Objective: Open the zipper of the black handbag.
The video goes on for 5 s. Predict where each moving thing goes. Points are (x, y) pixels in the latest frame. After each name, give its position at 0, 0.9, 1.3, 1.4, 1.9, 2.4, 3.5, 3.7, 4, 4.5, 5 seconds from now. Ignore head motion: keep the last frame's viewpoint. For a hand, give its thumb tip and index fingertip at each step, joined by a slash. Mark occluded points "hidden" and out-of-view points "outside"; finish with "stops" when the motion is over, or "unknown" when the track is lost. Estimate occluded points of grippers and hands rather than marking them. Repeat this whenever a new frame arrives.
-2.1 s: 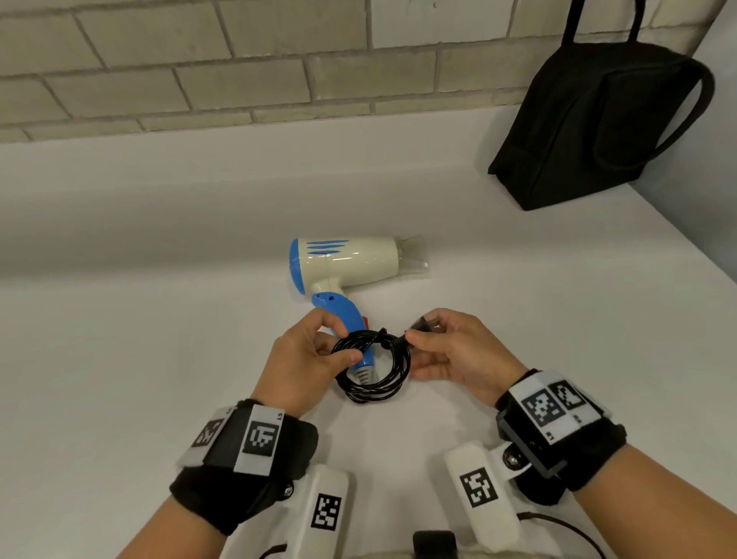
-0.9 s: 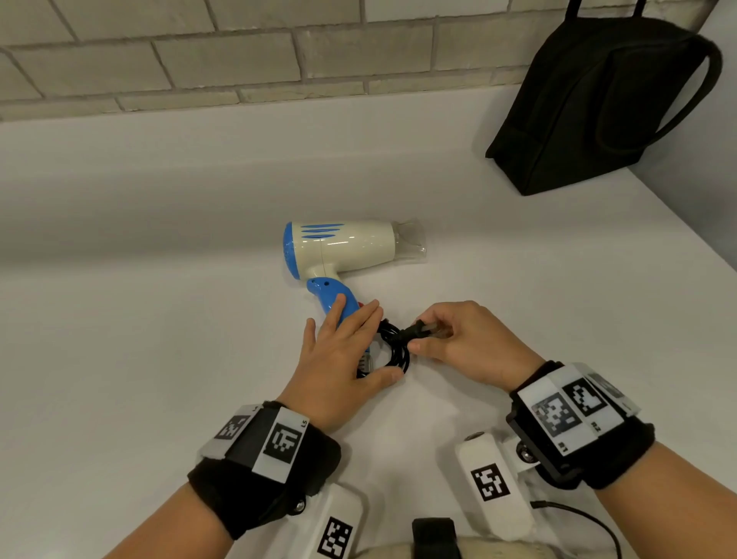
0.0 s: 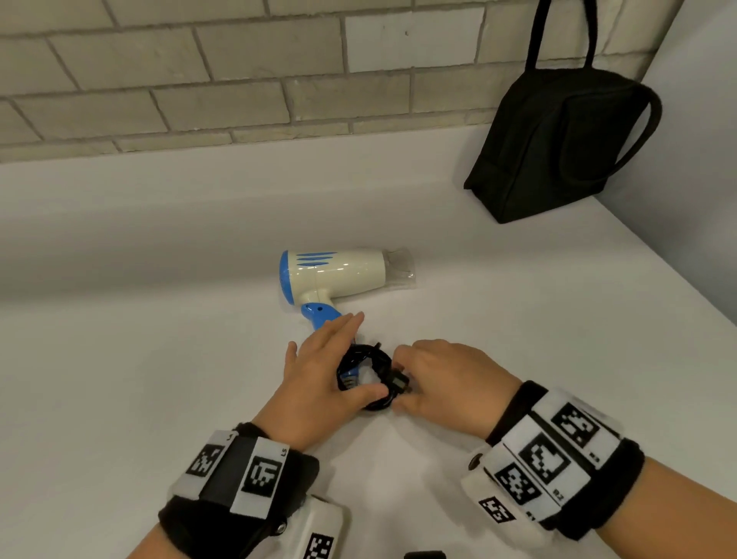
black zippered handbag: (558, 141) hidden hidden hidden (557, 239) (574, 233) (530, 266) (530, 265) (536, 246) (517, 271) (550, 293)

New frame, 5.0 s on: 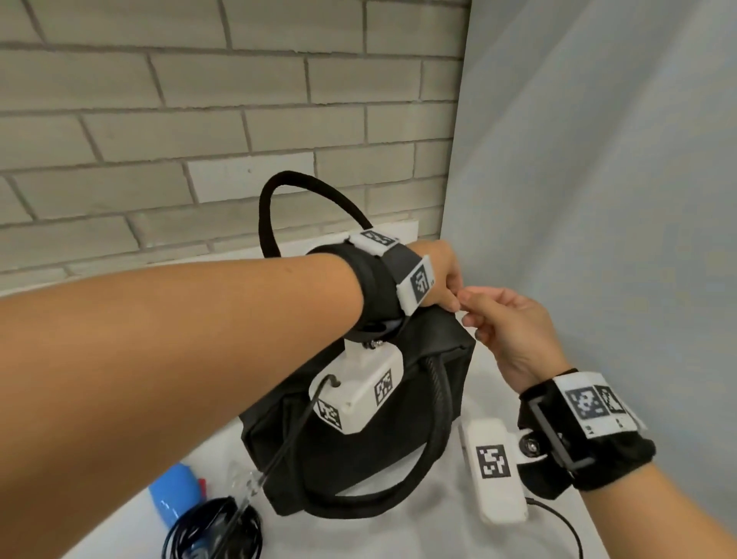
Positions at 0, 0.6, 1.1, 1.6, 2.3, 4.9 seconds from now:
black zippered handbag: (368, 409) (355, 402) (364, 374) (360, 374) (350, 380) (341, 373)
left hand: (460, 299)/(459, 292) (439, 280)/(444, 287) (330, 261)/(330, 276) (245, 334)/(254, 333) (256, 350)/(267, 351) (150, 471)/(130, 517)
right hand: (456, 292)/(459, 290) (441, 347)/(439, 344) (459, 337)/(475, 342) (439, 335)/(403, 292) (289, 363)/(308, 367) (246, 535)/(220, 513)

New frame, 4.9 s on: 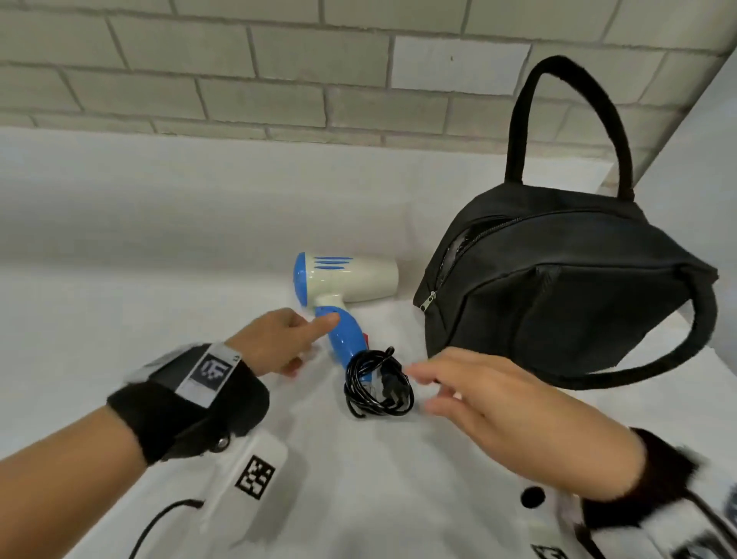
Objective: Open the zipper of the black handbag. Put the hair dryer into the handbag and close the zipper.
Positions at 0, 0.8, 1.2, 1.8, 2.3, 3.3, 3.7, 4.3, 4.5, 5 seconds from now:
white and blue hair dryer with black cord: (341, 290) (328, 286) (309, 232) outside (643, 43) (484, 238) (477, 247) (467, 260) (504, 223) (504, 223)
black zippered handbag: (553, 288) (553, 288) (553, 288) (568, 298) (552, 302) (524, 313) (520, 310) (494, 317) (495, 314) (483, 301)
left hand: (337, 312)/(312, 341) (353, 322)/(348, 321) (343, 303)/(326, 273) (562, 219)/(537, 170) (533, 296)/(542, 230) (506, 336)/(502, 288) (551, 338)/(537, 294) (402, 263)/(450, 214) (417, 247)/(456, 214) (439, 220)/(433, 208)
right hand: (425, 389)/(399, 364) (343, 372)/(366, 358) (323, 349)/(350, 296) (589, 148)/(596, 63) (641, 179)/(628, 103) (544, 294)/(514, 262) unknown

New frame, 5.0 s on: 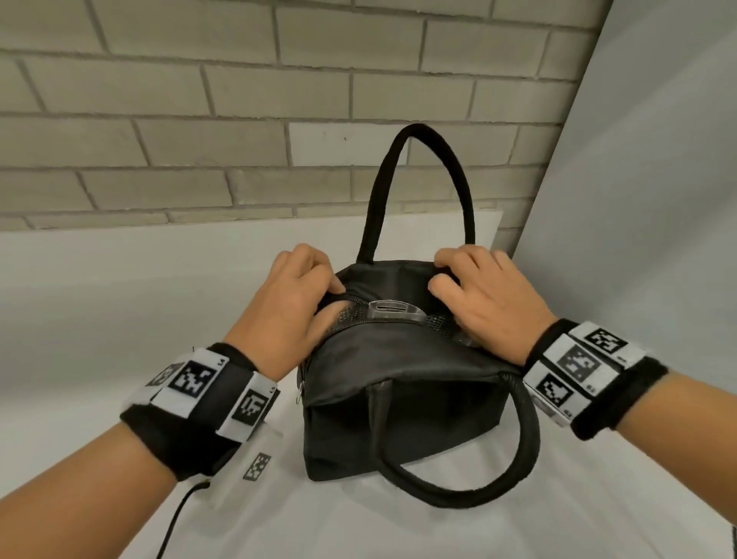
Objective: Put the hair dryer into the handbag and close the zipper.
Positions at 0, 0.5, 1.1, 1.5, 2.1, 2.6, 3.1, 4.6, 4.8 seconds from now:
white and blue hair dryer with black cord: (394, 311) (379, 318) (366, 325) (376, 313) (365, 320) hidden hidden hidden hidden
black zippered handbag: (405, 369) (407, 365) (412, 362) (407, 365) (403, 364) (399, 369) (399, 365) (411, 356) (413, 346)
left hand: (343, 303)/(336, 292) (368, 310)/(386, 309) (372, 321)/(332, 244) (344, 335)/(343, 278) (346, 338)/(337, 310) (319, 331)/(340, 297) (292, 396)/(305, 409) (286, 372)/(296, 363) (296, 384)/(280, 400)
right hand: (467, 307)/(449, 292) (420, 259)/(422, 253) (451, 360)/(459, 361) (446, 346)/(437, 352) (410, 342)/(416, 354) (361, 354)/(337, 343) (350, 337)/(314, 330) (267, 319)/(282, 329) (266, 329)/(277, 353)

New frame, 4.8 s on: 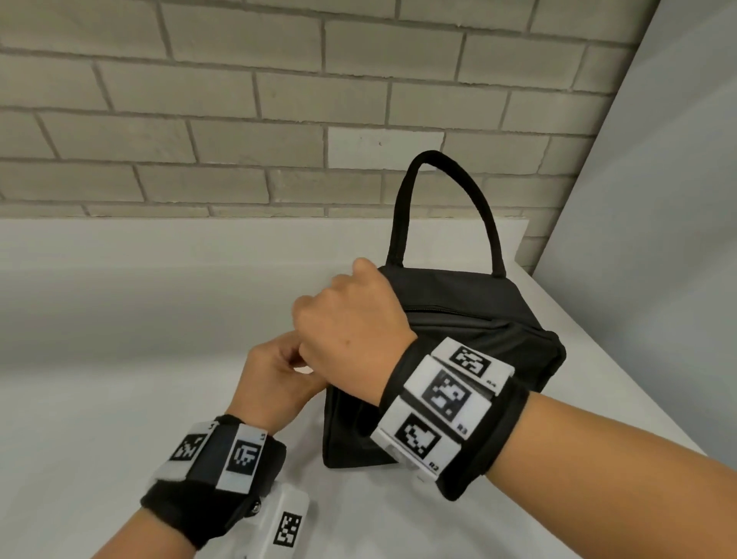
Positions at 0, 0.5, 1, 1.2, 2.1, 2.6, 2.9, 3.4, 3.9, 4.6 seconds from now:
black zippered handbag: (443, 340) (409, 365) (412, 357) (412, 359) (426, 355) (437, 357) (432, 351) (423, 338) (443, 354) (417, 370)
left hand: (330, 368)/(320, 379) (325, 355)/(329, 353) (342, 319)/(343, 304) (423, 284)/(415, 259) (403, 277)/(402, 278) (495, 317)/(498, 307) (489, 307)/(496, 298) (500, 317)/(523, 311) (469, 309)/(531, 286) (348, 279)/(368, 321)
right hand: (310, 313)/(323, 334) (359, 277)/(365, 289) (428, 248)/(445, 265) (429, 246)/(440, 263) (517, 274)/(523, 284) (520, 283)/(527, 294) (521, 326)/(523, 330) (531, 295)/(535, 298) (525, 340)/(527, 309) (487, 280)/(466, 308)

